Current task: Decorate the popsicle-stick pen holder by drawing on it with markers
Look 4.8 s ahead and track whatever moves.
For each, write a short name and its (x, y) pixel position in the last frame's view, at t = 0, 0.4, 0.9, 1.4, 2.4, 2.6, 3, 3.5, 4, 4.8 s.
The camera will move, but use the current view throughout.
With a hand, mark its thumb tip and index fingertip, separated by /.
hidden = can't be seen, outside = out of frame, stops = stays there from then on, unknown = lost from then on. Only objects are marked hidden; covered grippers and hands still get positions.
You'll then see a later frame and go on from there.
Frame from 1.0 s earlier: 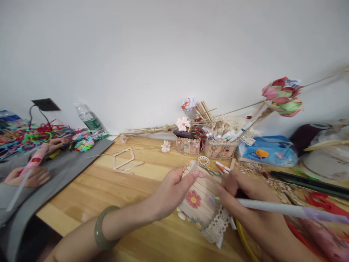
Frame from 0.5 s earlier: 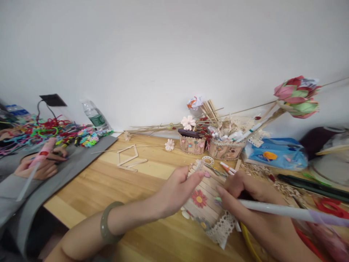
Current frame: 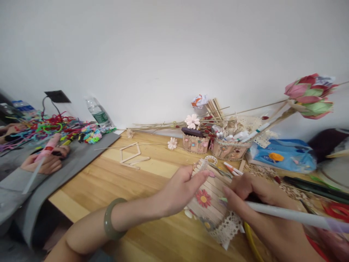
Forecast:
white marker with green and purple tips: (289, 215) (280, 215) (273, 214) (274, 214) (282, 215) (285, 213) (294, 207) (297, 206) (296, 210) (291, 209)
right hand: (226, 187)/(246, 209) (222, 189)/(241, 209) (222, 191)/(242, 210) (222, 193)/(246, 214) (226, 191)/(249, 213) (227, 191)/(249, 213) (227, 183)/(251, 204) (228, 182)/(250, 201) (226, 185)/(248, 206) (223, 185)/(244, 206)

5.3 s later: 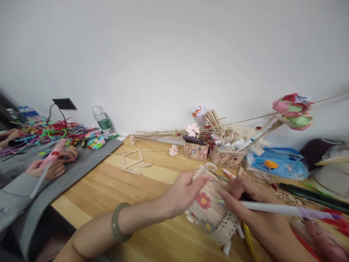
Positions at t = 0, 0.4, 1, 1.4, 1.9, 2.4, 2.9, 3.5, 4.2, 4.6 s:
popsicle-stick pen holder with lace trim: (213, 206) (213, 206) (212, 206) (213, 207) (213, 207) (213, 207) (213, 207) (195, 174) (191, 181) (191, 181)
white marker with green and purple tips: (278, 209) (282, 203) (281, 208) (282, 207) (282, 206) (283, 207) (280, 207) (318, 194) hidden hidden
small white marker cap: (202, 171) (202, 171) (202, 171) (203, 171) (202, 171) (203, 171) (202, 171) (214, 207) outside outside
left hand: (210, 175)/(207, 189) (210, 175)/(209, 189) (210, 174)/(207, 189) (210, 175)/(208, 189) (210, 175)/(207, 188) (211, 176)/(209, 190) (210, 176)/(208, 189) (203, 176)/(194, 183) outside unknown
right hand: (220, 191)/(238, 209) (225, 187)/(247, 206) (224, 187)/(245, 206) (227, 185)/(248, 206) (227, 188)/(248, 207) (227, 192)/(250, 211) (225, 194)/(250, 210) (264, 170)/(286, 198) unknown

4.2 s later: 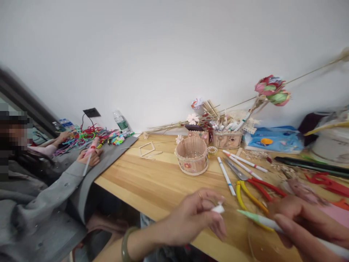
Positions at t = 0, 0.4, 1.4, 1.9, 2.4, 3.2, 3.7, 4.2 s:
popsicle-stick pen holder with lace trim: (192, 155) (192, 155) (192, 155) (194, 155) (202, 155) (233, 181) (253, 170) (286, 157)
white marker with green and purple tips: hidden hidden hidden outside (316, 207) (282, 194) (325, 192) hidden
small white marker cap: (218, 210) (235, 244) (201, 222) hidden hidden hidden hidden hidden
left hand: (218, 207)/(221, 197) (243, 254)/(237, 241) (196, 218)/(212, 213) (189, 161)/(189, 159) (191, 139)/(190, 150) (233, 147)/(231, 160) (201, 118)/(221, 126) (243, 161)/(264, 160)

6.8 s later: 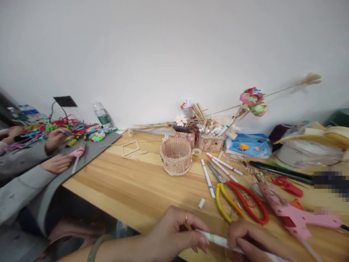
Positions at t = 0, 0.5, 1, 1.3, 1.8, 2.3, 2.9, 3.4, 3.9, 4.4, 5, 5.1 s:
popsicle-stick pen holder with lace trim: (176, 156) (176, 156) (176, 156) (175, 155) (185, 170) stops
white marker with green and purple tips: (243, 248) (241, 233) (214, 205) (255, 195) (219, 161) (228, 175) (214, 172) (217, 175) (214, 173) (215, 174) (217, 174) (218, 174)
small white marker cap: (203, 235) (204, 233) (218, 235) (295, 214) (246, 161) (258, 182) hidden hidden hidden hidden hidden hidden
left hand: (211, 238)/(211, 240) (216, 229)/(207, 245) (214, 214)/(220, 238) (176, 166)/(178, 161) (178, 152)/(176, 160) (180, 153)/(175, 163) stops

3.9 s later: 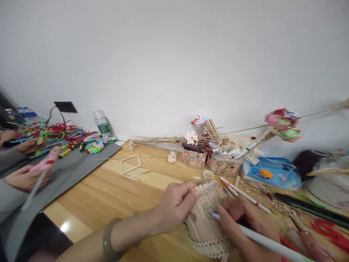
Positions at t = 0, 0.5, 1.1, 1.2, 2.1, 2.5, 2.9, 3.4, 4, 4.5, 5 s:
white marker with green and purple tips: (261, 239) (258, 237) (261, 236) (263, 237) (272, 242) (279, 245) (283, 247) (282, 246) (282, 246) (279, 244) (279, 245)
right hand: (220, 200)/(239, 230) (217, 206)/(231, 228) (216, 204)/(233, 226) (217, 204)/(234, 227) (226, 202)/(244, 229) (222, 202)/(239, 227) (232, 205)/(241, 230) (229, 203)/(246, 233) (229, 204)/(247, 235) (221, 202)/(238, 229) (217, 203)/(235, 227)

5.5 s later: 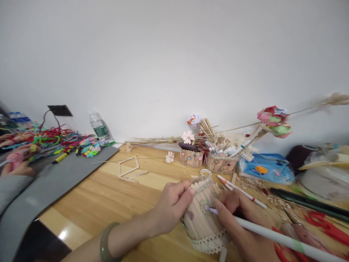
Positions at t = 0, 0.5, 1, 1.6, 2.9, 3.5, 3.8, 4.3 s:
right hand: (220, 199)/(237, 226) (212, 198)/(217, 212) (212, 200)/(230, 222) (219, 199)/(242, 226) (215, 198)/(233, 220) (214, 200)/(223, 217) (214, 197)/(229, 220) (216, 197)/(228, 217)

